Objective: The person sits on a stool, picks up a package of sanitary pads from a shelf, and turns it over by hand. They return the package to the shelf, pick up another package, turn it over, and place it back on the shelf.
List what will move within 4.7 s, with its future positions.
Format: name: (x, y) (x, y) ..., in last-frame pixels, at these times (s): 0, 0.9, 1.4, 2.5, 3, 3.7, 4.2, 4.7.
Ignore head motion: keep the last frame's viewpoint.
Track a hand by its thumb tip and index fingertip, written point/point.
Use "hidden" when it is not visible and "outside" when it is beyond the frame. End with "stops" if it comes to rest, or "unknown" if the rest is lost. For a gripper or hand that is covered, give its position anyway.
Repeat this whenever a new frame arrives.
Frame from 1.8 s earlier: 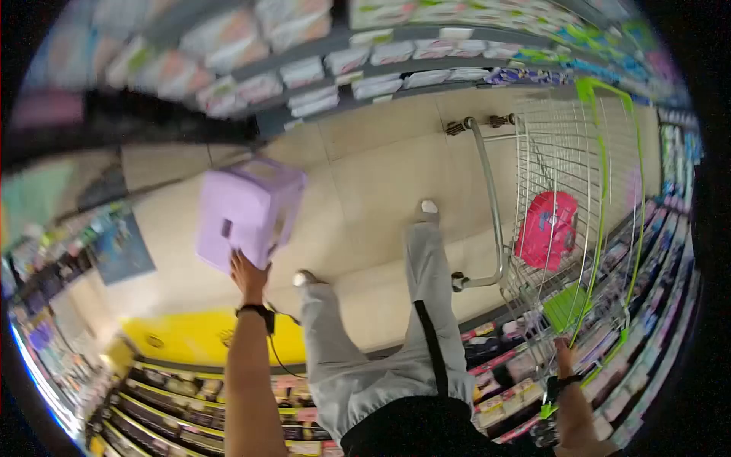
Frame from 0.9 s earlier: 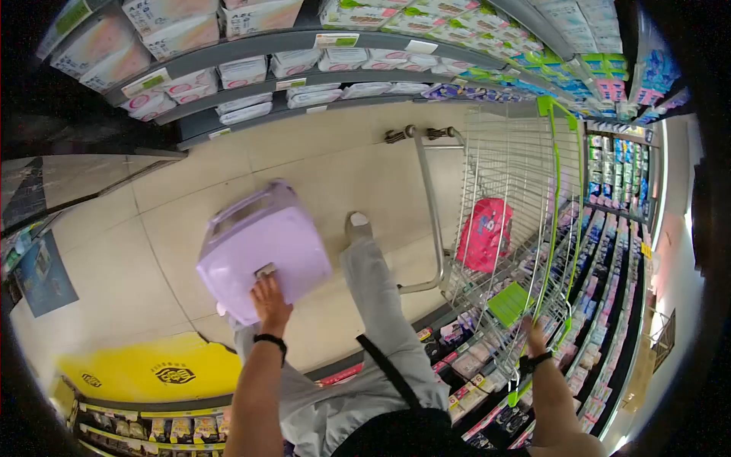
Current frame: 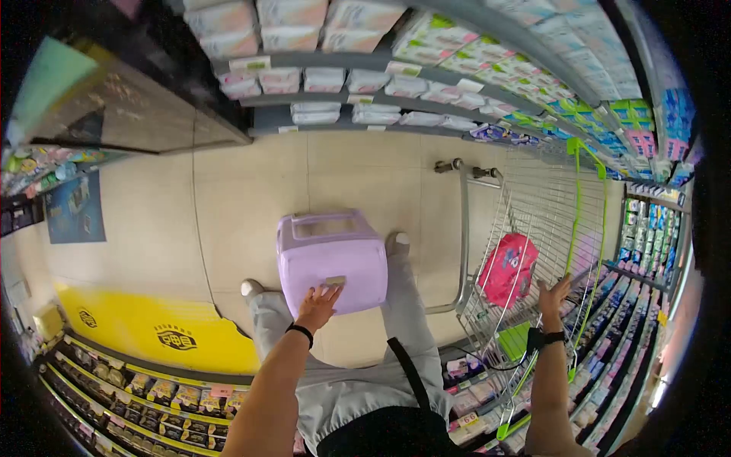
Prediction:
purple plastic stool: (332, 263) (351, 259) (351, 259) (351, 259) (378, 204) (365, 208) stops
left hand: (333, 307)/(338, 288) (288, 378)/(262, 362) (270, 380)/(271, 375) (281, 264)/(284, 267) (333, 157)/(334, 163) (321, 191)/(322, 194) (256, 201)/(259, 205) (356, 155)/(352, 152)
right hand: (539, 284)/(570, 273) (420, 324)/(420, 310) (452, 323)/(441, 316) (414, 267)/(407, 265) (410, 239)/(406, 236) (426, 231)/(422, 226) (528, 135)/(540, 130) (560, 86)/(580, 100)

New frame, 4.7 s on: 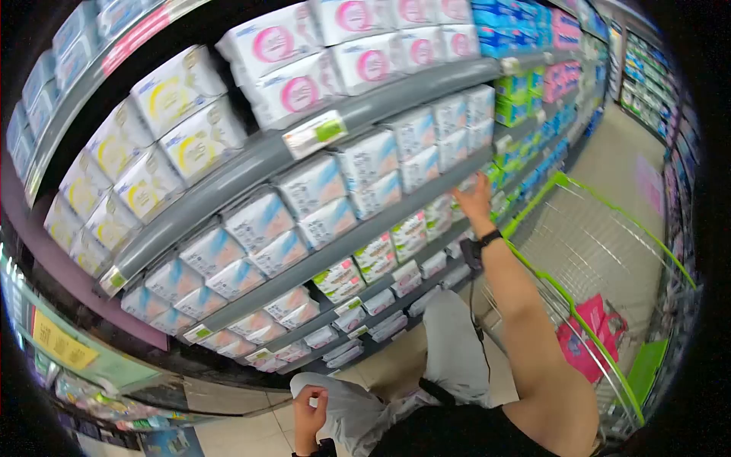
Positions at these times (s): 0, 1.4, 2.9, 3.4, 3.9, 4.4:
green and white sanitary pad pack: (463, 192) (391, 336) (398, 314) (400, 316) (394, 323) (389, 323)
left hand: (325, 394)/(324, 392) (396, 393)/(375, 373) (473, 417)/(470, 388) (472, 406)/(463, 381) (467, 404)/(458, 376) (464, 407)/(464, 378)
right hand: (453, 190)/(478, 171) (396, 352)/(402, 321) (419, 305)/(399, 307) (415, 307)/(392, 310) (412, 310)/(392, 313) (410, 309)/(390, 313)

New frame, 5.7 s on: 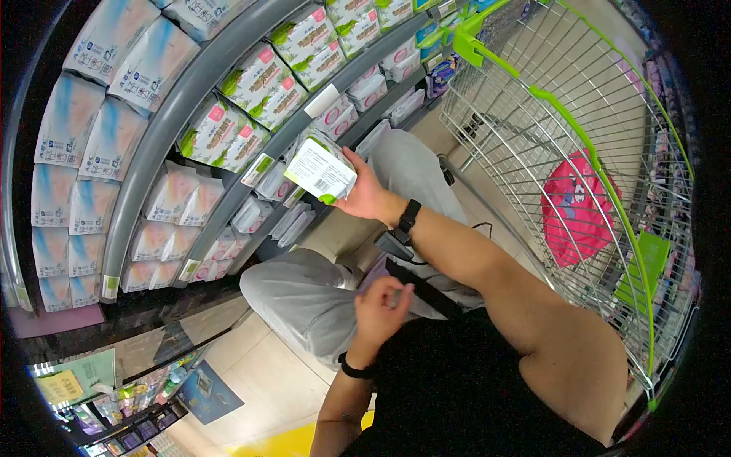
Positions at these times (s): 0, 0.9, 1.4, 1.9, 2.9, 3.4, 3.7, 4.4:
green and white sanitary pad pack: (321, 170) (532, 63) hidden hidden (479, 107) stops
green and white sanitary pad pack: (350, 5) (350, 5) (350, 5) (350, 5) (386, 9) (315, 229) (314, 276) (333, 248)
left hand: (406, 286)/(396, 285) (366, 282)/(360, 280) (371, 284)/(364, 280) (371, 286)/(364, 280) (368, 284)/(362, 275) (329, 278)/(288, 265) (294, 279)/(290, 269) (297, 264)/(326, 260)
right hand: (346, 150)/(317, 156) (534, 41)/(479, 11) outside outside (407, 13)/(416, 9) (329, 213)/(327, 202) (326, 256)/(319, 241) (336, 219)/(334, 224)

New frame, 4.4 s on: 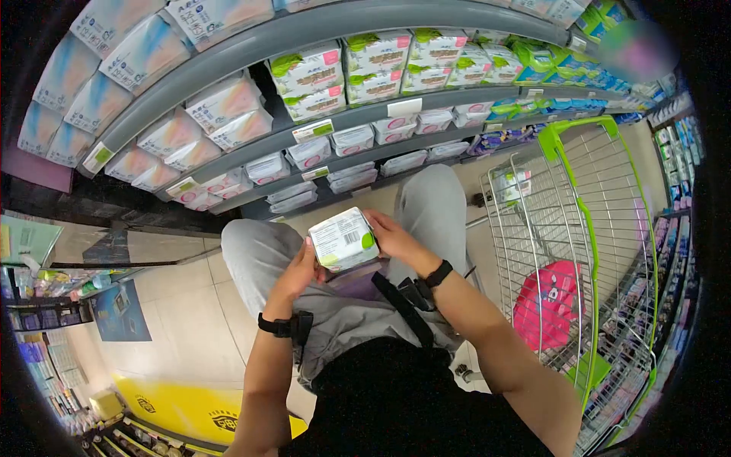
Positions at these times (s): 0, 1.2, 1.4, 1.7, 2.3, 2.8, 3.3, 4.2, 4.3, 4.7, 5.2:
green and white sanitary pad pack: (344, 240) (325, 223) (328, 221) (328, 219) (326, 218) (332, 217) (333, 221) (337, 220) (336, 220) (339, 223) (345, 224)
left hand: (306, 238)/(330, 248) (309, 222)/(299, 203) (309, 221)/(298, 201) (306, 218)/(298, 197) (293, 214)/(294, 198) (307, 220)/(296, 199) (309, 227)/(292, 202) (324, 237)/(305, 204) (324, 238)/(307, 207) (331, 243)/(308, 211) (337, 253)/(320, 214)
right hand: (366, 216)/(356, 218) (346, 215)/(350, 204) (347, 214)/(351, 204) (349, 213)/(353, 205) (353, 212)/(348, 203) (357, 205)/(354, 196) (355, 213)/(354, 196) (359, 210)/(348, 189) (358, 214)/(347, 191) (357, 224)/(350, 192) (355, 224)/(350, 200)

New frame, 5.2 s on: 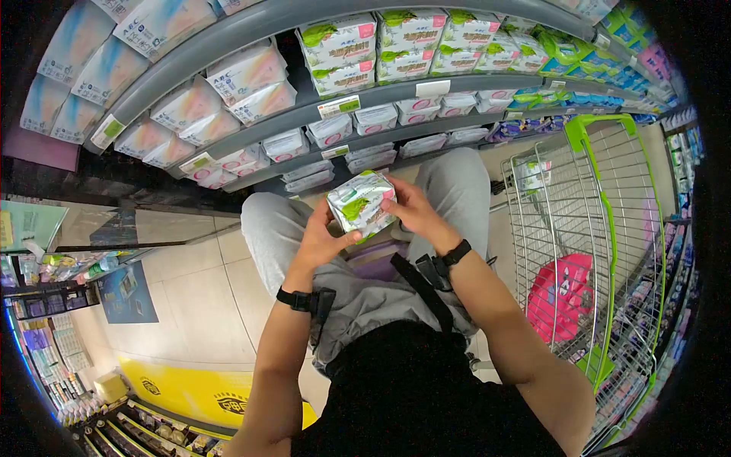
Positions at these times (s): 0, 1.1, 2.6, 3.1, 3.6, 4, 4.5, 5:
green and white sanitary pad pack: (362, 205) (456, 156) (588, 238) stops
green and white sanitary pad pack: (472, 27) (472, 27) (505, 51) (341, 213) (344, 202) (342, 193) stops
left hand: (362, 233)/(345, 193) (338, 207)/(333, 194) (356, 242)/(356, 220) (330, 221)/(331, 196) (310, 196)/(339, 192) (330, 199)/(322, 183) (311, 192)/(308, 178) (313, 192)/(312, 180)
right hand: (381, 204)/(375, 179) (495, 156)/(474, 137) (482, 68)/(526, 51) (369, 244)/(364, 176) (372, 216)/(370, 165) (372, 188)/(369, 173) stops

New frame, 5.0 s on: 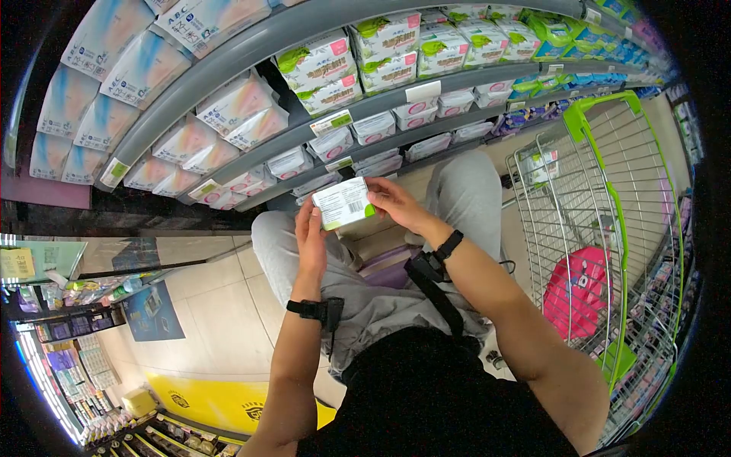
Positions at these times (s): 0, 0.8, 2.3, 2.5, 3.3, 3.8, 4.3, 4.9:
green and white sanitary pad pack: (343, 202) (347, 202) (351, 205) (353, 206) (352, 207) (351, 206) (352, 213) (362, 212)
left hand: (314, 210)/(313, 196) (320, 210)/(316, 202) (329, 216)/(316, 201) (330, 218)/(316, 204) (323, 212)/(329, 207) (324, 217)/(335, 219) (325, 216)/(329, 201) (354, 234)/(342, 205)
right hand: (369, 196)/(363, 185) (370, 195)/(372, 193) (372, 201)/(367, 192) (372, 201)/(367, 193) (377, 192)/(369, 186) (376, 191)/(373, 198) stops

